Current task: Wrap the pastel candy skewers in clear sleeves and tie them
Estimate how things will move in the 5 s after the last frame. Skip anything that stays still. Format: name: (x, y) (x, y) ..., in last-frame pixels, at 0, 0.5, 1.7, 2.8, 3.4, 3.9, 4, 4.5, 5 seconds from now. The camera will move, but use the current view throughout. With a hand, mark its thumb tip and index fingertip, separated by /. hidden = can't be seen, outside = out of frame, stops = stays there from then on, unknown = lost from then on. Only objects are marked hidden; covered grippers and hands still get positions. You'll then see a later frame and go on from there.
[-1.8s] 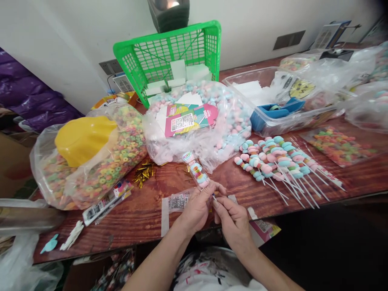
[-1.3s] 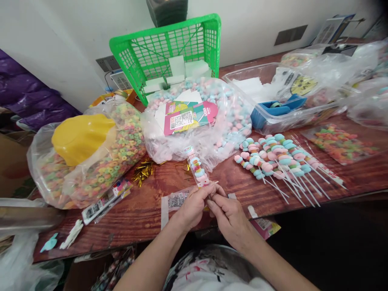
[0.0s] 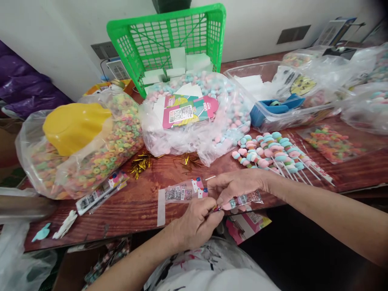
pastel candy skewer in clear sleeve: (241, 200) (232, 178) (146, 172) (189, 158) (184, 172) (202, 180) (200, 174) (197, 167) (202, 167)
left hand: (221, 210)/(215, 224) (209, 205)/(205, 214) (147, 188)/(153, 189) (191, 175)/(190, 176) (177, 192)/(180, 199) (193, 195)/(201, 203) (192, 193)/(198, 198) (194, 185)/(197, 190) (193, 185)/(197, 194)
right hand: (222, 206)/(217, 205) (222, 201)/(207, 199) (178, 160)/(176, 162) (203, 167)/(197, 170) (177, 178)/(182, 187) (192, 190)/(195, 193) (194, 193)/(198, 195) (198, 190)/(183, 182) (200, 192)/(192, 187)

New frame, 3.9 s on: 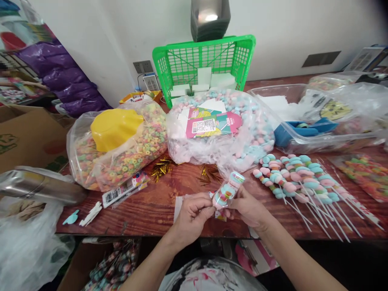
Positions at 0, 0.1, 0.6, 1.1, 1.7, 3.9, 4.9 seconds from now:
pastel candy skewer in clear sleeve: (226, 192) (223, 187) (221, 179) (226, 179) (254, 280) hidden hidden
gold twist tie: hidden hidden (206, 192) (209, 191) (232, 242) hidden hidden
left hand: (218, 207)/(226, 216) (216, 204)/(221, 211) (218, 196)/(219, 202) (216, 196)/(218, 206) (233, 249)/(225, 254) (152, 247)/(158, 239) (207, 207)/(214, 202)
right hand: (216, 201)/(217, 205) (216, 204)/(220, 208) (221, 202)/(207, 192) (222, 205)/(215, 198) (242, 260)/(229, 259) (220, 219)/(216, 222) (321, 189)/(314, 190)

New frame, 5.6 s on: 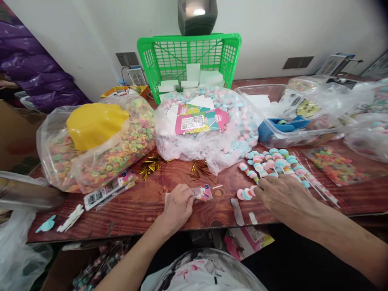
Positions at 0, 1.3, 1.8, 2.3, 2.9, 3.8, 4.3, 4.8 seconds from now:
pastel candy skewer: (249, 193) (229, 185) (227, 189) (223, 197) (223, 203) (217, 197) (215, 200) (214, 210)
clear printed sleeve: (197, 194) (197, 200) (204, 201) (208, 201) (213, 205) (205, 204) (202, 203) (204, 214)
left hand: (191, 195)/(194, 200) (199, 182)/(201, 188) (210, 197)/(213, 193) (219, 215)/(218, 197) (219, 212)/(223, 182) (216, 221)/(209, 214) (222, 223)/(215, 205) (228, 244)/(226, 223)
right hand: (274, 194)/(266, 199) (270, 199)/(254, 191) (265, 192)/(249, 191) (257, 199)/(245, 199) (252, 206)/(243, 207) (246, 195)/(235, 198) (247, 196)/(238, 203) (236, 205)/(226, 211)

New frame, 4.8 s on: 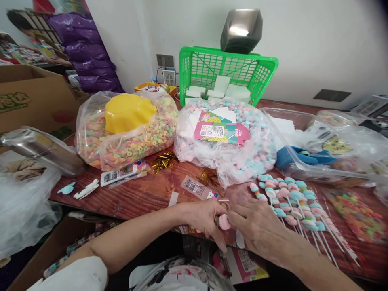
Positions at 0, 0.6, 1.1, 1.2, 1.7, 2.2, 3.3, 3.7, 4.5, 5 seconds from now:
pastel candy skewer: (219, 221) (214, 220) (208, 217) (208, 218) (205, 223) (203, 228) (191, 216) (187, 212) (199, 218) (207, 223)
clear printed sleeve: (215, 221) (208, 220) (213, 217) (219, 220) (211, 200) (203, 228) (208, 227) (187, 212) (222, 203) (207, 223)
left hand: (230, 259)/(229, 238) (206, 243)/(212, 232) (227, 229)/(219, 230) (225, 217)/(213, 229) (213, 196)/(219, 193) (220, 213)/(211, 223) (206, 228)/(204, 236) (200, 198)/(198, 203) (220, 208)/(230, 209) (222, 205)/(220, 212)
right hand: (243, 223)/(232, 226) (247, 219)/(233, 218) (243, 214)/(230, 217) (240, 217)/(229, 223) (216, 204)/(214, 211) (224, 208)/(219, 211) (217, 218)/(220, 232) (226, 195)/(223, 197) (229, 211)/(225, 214) (226, 213)/(219, 212)

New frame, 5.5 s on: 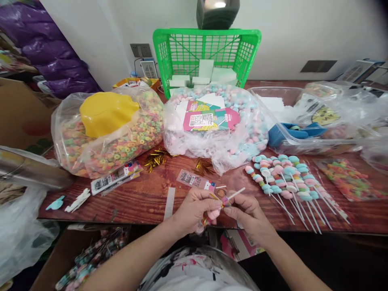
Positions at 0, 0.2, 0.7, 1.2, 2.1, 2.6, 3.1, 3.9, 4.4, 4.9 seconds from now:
pastel candy skewer: (207, 218) (206, 234) (197, 249) (203, 243) (214, 233) hidden hidden hidden hidden hidden
clear printed sleeve: (207, 218) (206, 234) (197, 249) (203, 243) (214, 233) hidden hidden hidden hidden hidden
clear printed sleeve: (195, 180) (195, 180) (195, 180) (195, 180) (195, 180) (195, 180) (195, 181) (203, 180) (205, 179) (208, 191)
gold twist tie: (216, 198) (219, 216) hidden hidden (216, 206) hidden hidden hidden hidden hidden
left hand: (224, 204)/(220, 210) (223, 227)/(221, 229) (227, 261)/(216, 260) (224, 198)/(225, 197) (186, 164)/(201, 196) unknown
right hand: (224, 209)/(224, 213) (233, 222)/(228, 233) (227, 246)/(218, 256) (230, 181)/(228, 188) (225, 208)/(224, 220) (232, 212)/(227, 217) (273, 178)/(262, 180) (262, 188)/(259, 193) (267, 193)/(264, 196) (269, 196)/(265, 197)

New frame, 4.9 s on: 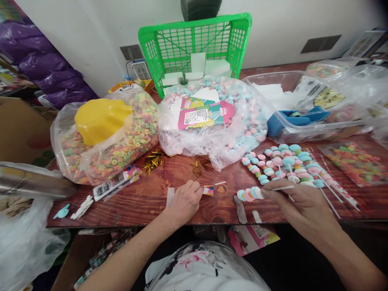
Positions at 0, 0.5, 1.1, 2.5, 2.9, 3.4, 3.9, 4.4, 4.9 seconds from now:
clear printed sleeve: (202, 190) (200, 186) (201, 189) (207, 194) (207, 192) (209, 196) (212, 198) (213, 200) (218, 212)
pastel candy skewer: (250, 194) (249, 195) (232, 188) (240, 197) (231, 196) (234, 196) (233, 200) (234, 200) (232, 208)
left hand: (195, 193)/(198, 195) (196, 189)/(197, 193) (197, 189)/(195, 192) (204, 194)/(203, 197) (205, 195)/(205, 199) (205, 199)/(208, 203) (203, 195)/(208, 200) (209, 207)/(211, 197) (222, 226)/(224, 214)
right hand: (266, 190)/(262, 191) (267, 191)/(262, 190) (265, 185)/(265, 183) (279, 196)/(279, 192) (261, 216)/(254, 209) (264, 206)/(259, 201) (264, 206)/(259, 201) (270, 207)/(266, 200) (266, 206)/(259, 203)

